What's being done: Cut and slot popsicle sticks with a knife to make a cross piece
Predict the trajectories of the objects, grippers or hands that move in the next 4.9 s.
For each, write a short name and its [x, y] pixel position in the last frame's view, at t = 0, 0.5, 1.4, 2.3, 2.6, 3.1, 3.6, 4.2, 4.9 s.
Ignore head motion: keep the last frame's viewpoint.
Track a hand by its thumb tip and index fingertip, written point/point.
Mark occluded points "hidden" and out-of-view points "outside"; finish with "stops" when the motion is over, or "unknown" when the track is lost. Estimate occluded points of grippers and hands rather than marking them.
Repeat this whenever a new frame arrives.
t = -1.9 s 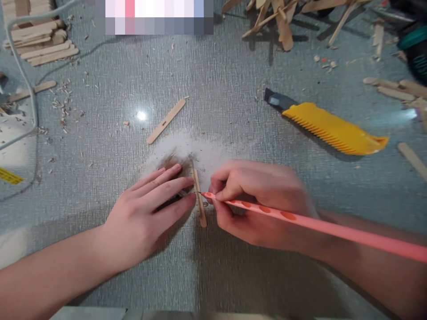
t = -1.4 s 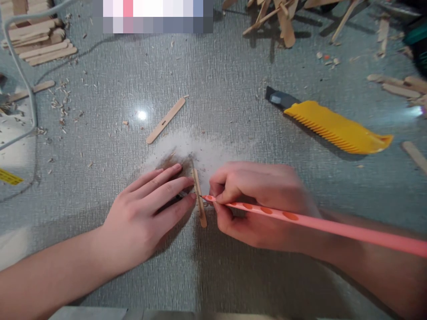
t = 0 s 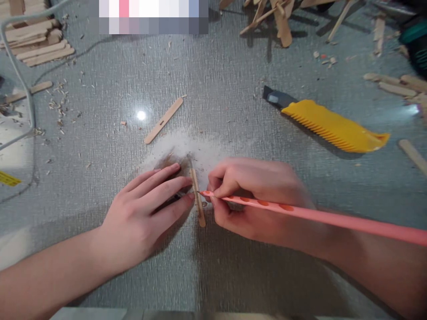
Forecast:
pink pencil: [312, 214] [310, 208] [307, 213] [304, 214] [304, 210] [309, 215] [313, 211] [363, 235] [244, 187]
pencil-marked popsicle stick: [199, 197] [199, 197] [198, 197] [198, 197] [198, 197] [198, 197] [198, 197] [190, 198] [190, 198]
left hand: [179, 207]/[192, 201] [180, 208]/[192, 202] [179, 207]/[193, 201] [178, 208]/[191, 201] [179, 208]/[191, 201] [178, 208]/[191, 201] [179, 208]/[191, 201] [177, 208]/[183, 200] [178, 214]/[188, 197]
right hand: [218, 196]/[225, 209] [216, 195]/[224, 209] [215, 194]/[226, 210] [215, 196]/[229, 212] [213, 195]/[227, 209] [214, 197]/[227, 212] [215, 197]/[227, 210] [225, 193]/[233, 210] [229, 150]/[218, 145]

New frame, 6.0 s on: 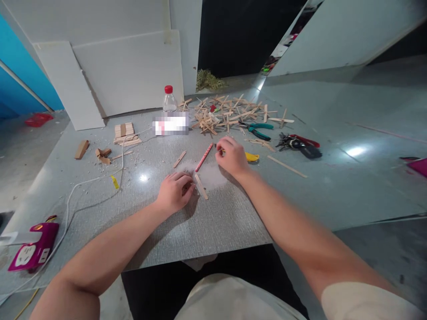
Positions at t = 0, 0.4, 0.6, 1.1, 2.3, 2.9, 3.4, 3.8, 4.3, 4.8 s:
yellow utility knife: [249, 157] [234, 151] [234, 152] [233, 153] [234, 152] [235, 152] [236, 153] [239, 148] [229, 149] [225, 150]
left hand: [193, 185]/[193, 185] [193, 185]/[193, 186] [193, 185]/[194, 186] [193, 185]/[194, 186] [194, 185]/[194, 186] [194, 185]/[194, 187] [194, 188]/[197, 186] [195, 189]/[198, 186] [195, 189]/[199, 187] [199, 194]/[204, 188]
right hand: [220, 153]/[215, 152] [227, 153]/[225, 153] [227, 153]/[226, 153] [227, 155]/[227, 155] [229, 149]/[231, 148] [229, 148]/[231, 146] [229, 156]/[230, 147] [234, 142]/[237, 136] [229, 146]/[235, 146] [228, 151]/[230, 150]

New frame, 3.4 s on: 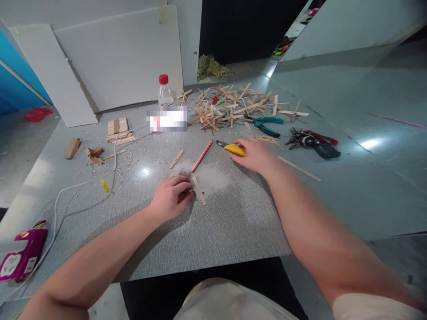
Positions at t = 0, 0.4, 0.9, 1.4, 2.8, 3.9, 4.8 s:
yellow utility knife: [238, 151] [241, 146] [231, 147] [226, 149] [221, 153] [220, 154] [217, 158]
left hand: [190, 193]/[194, 191] [191, 194]/[195, 190] [191, 194]/[195, 191] [195, 199]/[201, 192] [188, 195]/[185, 181] [193, 195]/[198, 190] [192, 199]/[199, 191]
right hand: [230, 155]/[232, 145] [237, 141]/[240, 134] [230, 146]/[237, 145] [229, 151]/[231, 150] [224, 155]/[226, 156] [223, 155]/[225, 157] [221, 151]/[224, 151]

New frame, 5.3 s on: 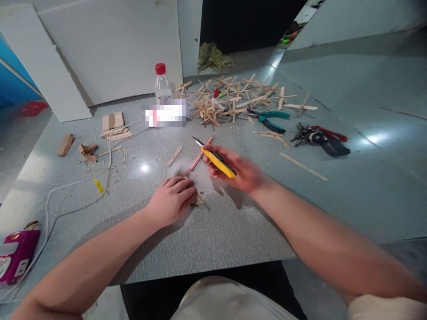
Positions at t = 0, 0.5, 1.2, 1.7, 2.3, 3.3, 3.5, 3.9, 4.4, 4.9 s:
yellow utility knife: [216, 160] [222, 159] [230, 159] [230, 159] [225, 160] [223, 160] [226, 162] [229, 167] [240, 173] [231, 175]

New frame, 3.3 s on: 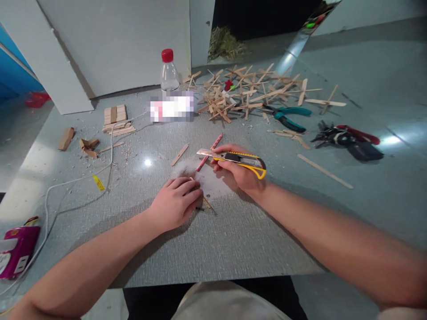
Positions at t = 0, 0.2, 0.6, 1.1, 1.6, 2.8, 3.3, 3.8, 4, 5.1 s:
yellow utility knife: [234, 161] [237, 163] [241, 170] [254, 176] [243, 178] [243, 193] [243, 192] [243, 193] [242, 194] [235, 200]
pencil-marked popsicle stick: [204, 197] [204, 197] [204, 197] [204, 196] [202, 197] [201, 189] stops
left hand: [198, 202]/[203, 193] [198, 202]/[203, 193] [198, 201]/[203, 193] [198, 202]/[204, 192] [198, 201]/[201, 191] [191, 192]/[195, 188] [191, 190]/[194, 188] [193, 191]/[194, 189] [195, 192]/[197, 183] [194, 192]/[197, 187]
right hand: [219, 159]/[215, 154] [220, 162]/[215, 155] [220, 169]/[212, 159] [229, 174]/[220, 164] [222, 178]/[211, 166] [223, 192]/[206, 180] [223, 194]/[206, 177] [224, 193]/[206, 181] [225, 192]/[208, 182] [222, 197]/[204, 187]

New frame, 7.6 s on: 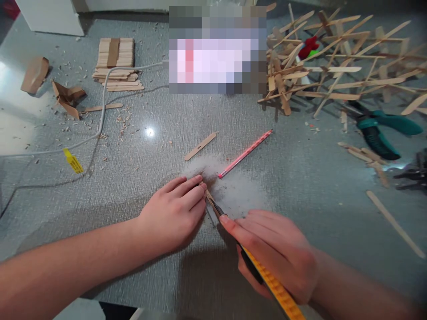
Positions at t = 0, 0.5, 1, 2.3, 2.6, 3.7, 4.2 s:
yellow utility knife: [259, 269] [258, 270] [271, 266] [271, 261] [266, 270] [279, 260] [262, 205]
pencil-marked popsicle stick: [211, 199] [210, 200] [215, 205] [212, 202] [212, 204] [214, 206] [209, 212]
left hand: [203, 208]/[205, 200] [203, 208]/[205, 200] [203, 209]/[205, 201] [206, 210]/[206, 204] [206, 210]/[203, 202] [202, 206]/[207, 200] [201, 198]/[203, 200]
right hand: [241, 249]/[218, 225] [243, 249]/[219, 229] [250, 240]/[228, 223] [242, 236]/[218, 215] [243, 242]/[217, 218] [251, 228]/[234, 217] [225, 213]/[250, 183]

